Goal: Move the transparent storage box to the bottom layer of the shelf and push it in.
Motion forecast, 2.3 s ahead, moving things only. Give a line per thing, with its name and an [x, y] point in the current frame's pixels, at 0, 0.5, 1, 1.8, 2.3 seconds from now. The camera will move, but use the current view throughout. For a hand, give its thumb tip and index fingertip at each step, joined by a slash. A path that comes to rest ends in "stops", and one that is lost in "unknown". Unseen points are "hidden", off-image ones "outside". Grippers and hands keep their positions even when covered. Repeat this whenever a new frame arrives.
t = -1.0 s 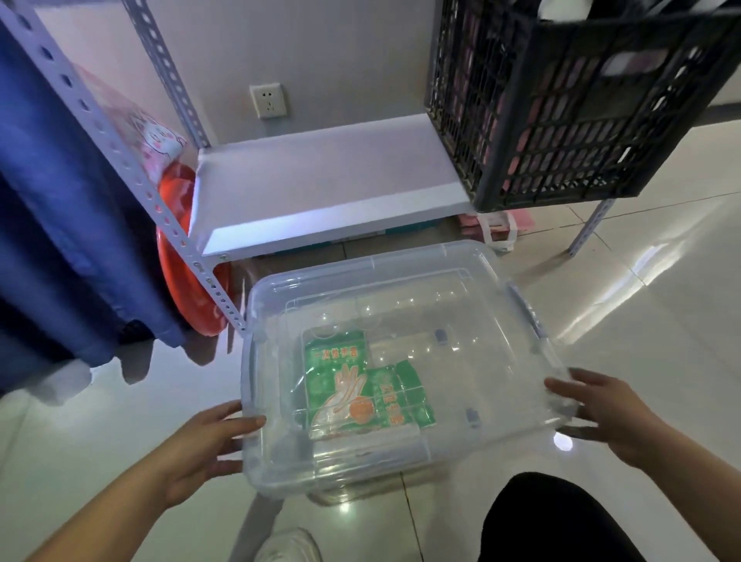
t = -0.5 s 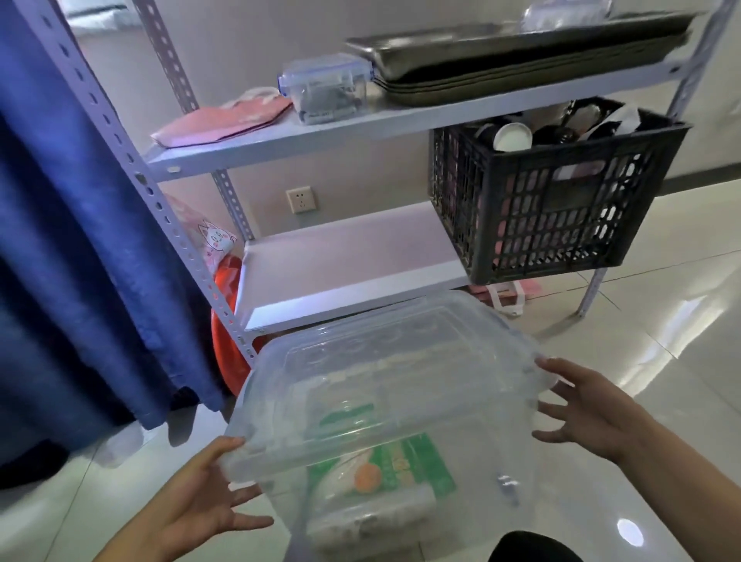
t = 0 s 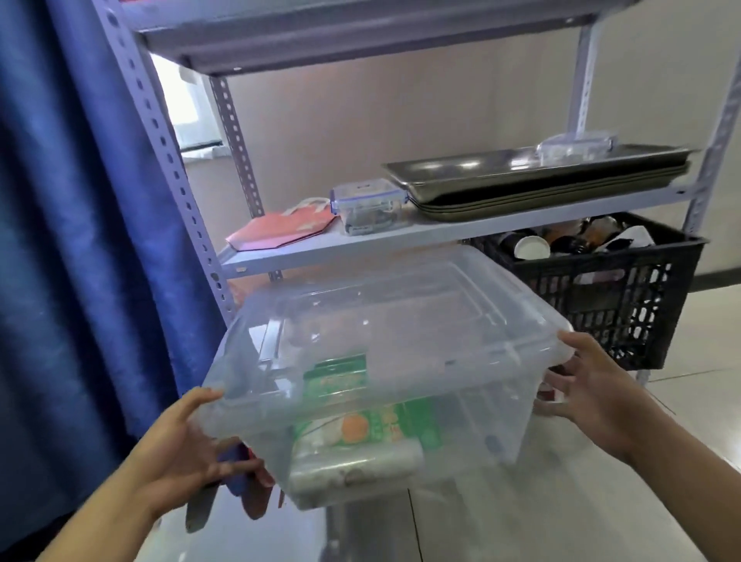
transparent plastic storage box with lid: [388, 371] [381, 345] [376, 323] [374, 314] [368, 307]
left hand: [228, 402]/[256, 395] [279, 390]/[278, 362] [297, 314]/[278, 290] [322, 350]/[308, 293] [319, 353]/[309, 293]
right hand: [554, 340]/[531, 331] [487, 357]/[500, 318] [456, 288]/[465, 272] [437, 325]/[444, 270] [438, 336]/[446, 280]

